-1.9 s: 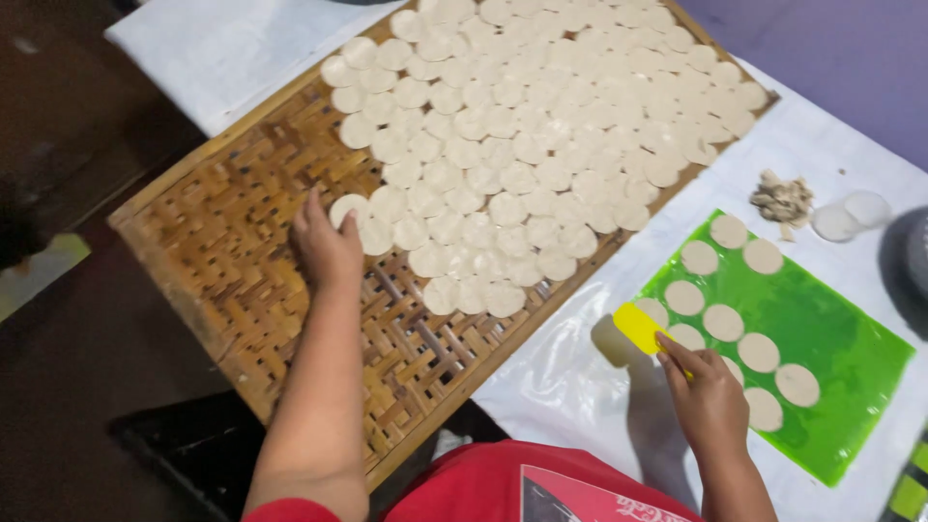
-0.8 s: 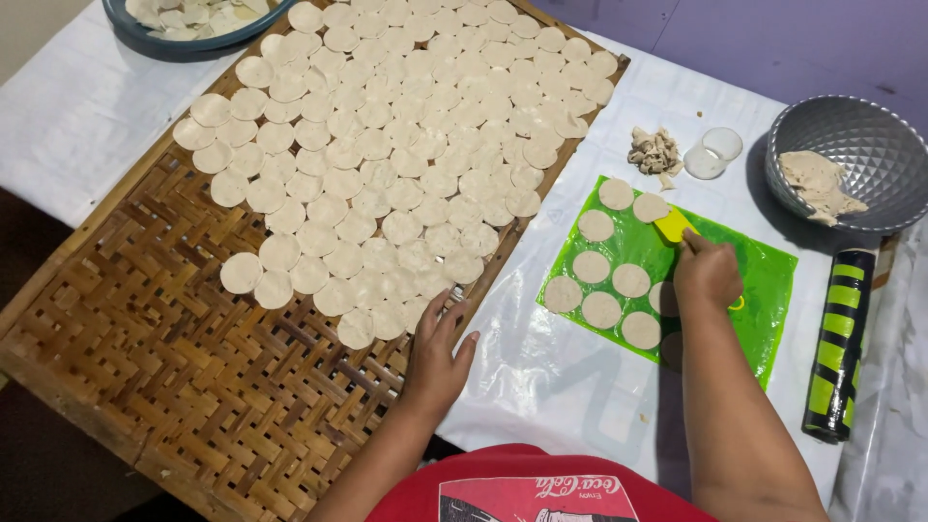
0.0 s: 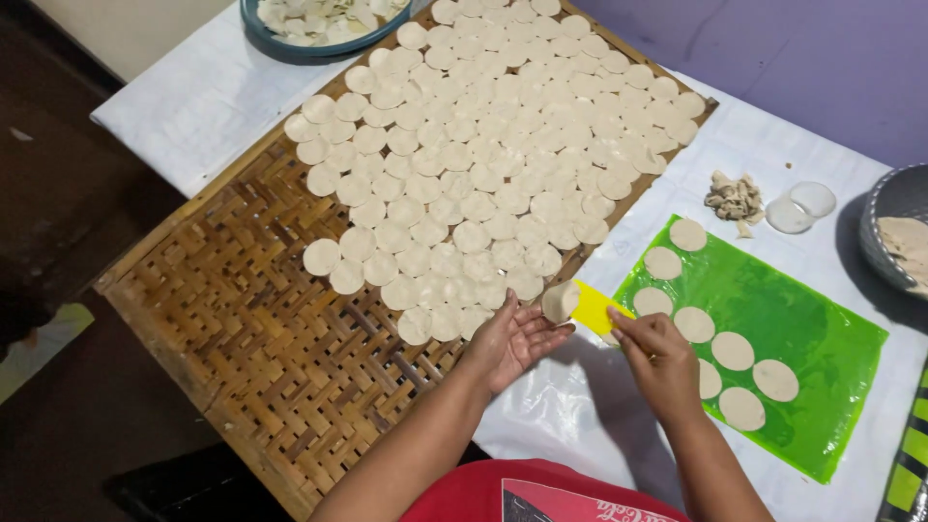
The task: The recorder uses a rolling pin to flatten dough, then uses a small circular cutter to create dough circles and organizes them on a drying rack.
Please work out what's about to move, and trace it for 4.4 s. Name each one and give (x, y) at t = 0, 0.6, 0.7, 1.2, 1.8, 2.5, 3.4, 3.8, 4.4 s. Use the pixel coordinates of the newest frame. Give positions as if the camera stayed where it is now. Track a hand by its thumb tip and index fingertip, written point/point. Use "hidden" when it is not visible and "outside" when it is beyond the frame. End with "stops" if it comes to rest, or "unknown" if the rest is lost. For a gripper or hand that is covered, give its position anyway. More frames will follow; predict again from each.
yellow spatula: (596, 310) (565, 323) (570, 324) (580, 326) (580, 327) (684, 277) (543, 331) (538, 330) (566, 326)
round dough disc: (561, 302) (391, 272) (345, 250) (345, 217) (335, 209) (326, 215) stops
round dough disc: (663, 262) (663, 262) (663, 262) (663, 262) (663, 262) (663, 262) (507, 319) (431, 315) (382, 311)
left hand: (513, 293)/(549, 307) (395, 266)/(398, 259) (347, 247)/(346, 240) (342, 213)/(341, 209) (337, 207)/(323, 185) (507, 326)/(506, 293) (504, 310)/(518, 309) (438, 315)/(439, 308) (384, 316)/(378, 300)
right hand: (620, 334)/(617, 309) (590, 349)/(583, 328) (595, 350)/(589, 328) (602, 351)/(599, 329) (603, 352)/(601, 330) (701, 296)/(691, 286) (569, 351)/(552, 329) (565, 356)/(554, 335) (593, 353)/(586, 331)

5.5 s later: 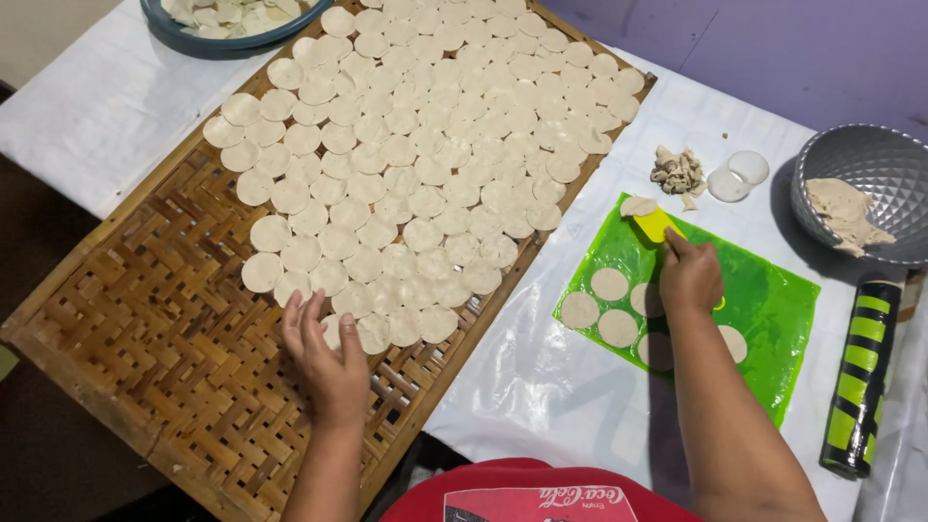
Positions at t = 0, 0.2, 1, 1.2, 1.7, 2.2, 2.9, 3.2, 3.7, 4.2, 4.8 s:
yellow spatula: (657, 225) (641, 222) (492, 322) (498, 326) (515, 330) (697, 339) (767, 377) (769, 378) (759, 354) (602, 380) (593, 381)
round dough disc: (638, 206) (624, 202) (393, 307) (339, 302) (317, 303) (324, 309) (333, 319) stops
round dough disc: (731, 344) (731, 344) (731, 344) (731, 344) (731, 344) (731, 344) (731, 344) (731, 344) (737, 327) (561, 360) (512, 327)
left hand: (346, 313)/(316, 288) (415, 314)/(403, 288) (396, 304)/(393, 295) (339, 304)/(336, 297) (321, 311)/(298, 296) (387, 315)/(355, 287) (544, 373)/(535, 327) (548, 379)/(541, 335) (544, 356)/(554, 349) (547, 350)/(552, 351) (508, 322)/(506, 316)
right hand: (665, 248)/(668, 234) (651, 248)/(653, 230) (523, 344)/(508, 326) (529, 348)/(515, 328) (545, 355)/(533, 334) (711, 374)/(713, 355) (785, 406)/(783, 397) (787, 408)/(784, 394) (774, 388)/(778, 368) (636, 410)/(622, 387) (623, 408)/(614, 387)

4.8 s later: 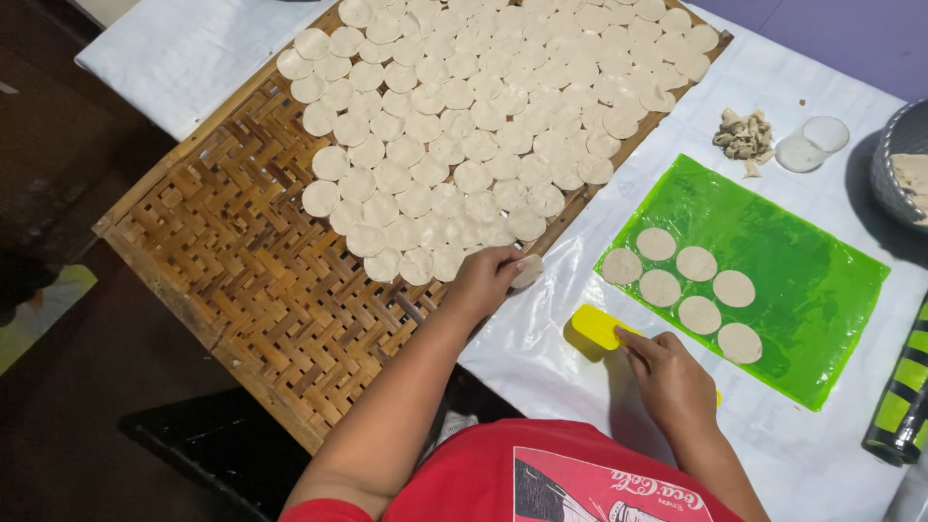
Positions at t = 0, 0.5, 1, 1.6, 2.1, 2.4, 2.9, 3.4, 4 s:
yellow spatula: (600, 328) (641, 328) (739, 327) (742, 305) (641, 300) (581, 289) (567, 286) (567, 286) (595, 279)
round dough disc: (526, 271) (500, 261) stops
round dough disc: (734, 289) (734, 289) (734, 289) (717, 281) (602, 285) (544, 278) (332, 209) (300, 181) (278, 177)
left hand: (522, 264)/(521, 260) (486, 247)/(484, 232) (572, 304)/(573, 277) (575, 318)/(579, 291) (557, 268)/(591, 294) (538, 269)/(543, 270) (334, 209)/(333, 203) (291, 177)/(289, 175) (330, 178)/(305, 162)
right hand: (628, 355)/(621, 335) (664, 359)/(661, 337) (757, 354)/(754, 340) (753, 331)/(758, 319) (666, 331)/(664, 305) (611, 319)/(596, 296) (592, 312)/(586, 292) (592, 310)/(585, 289) (616, 305)/(614, 286)

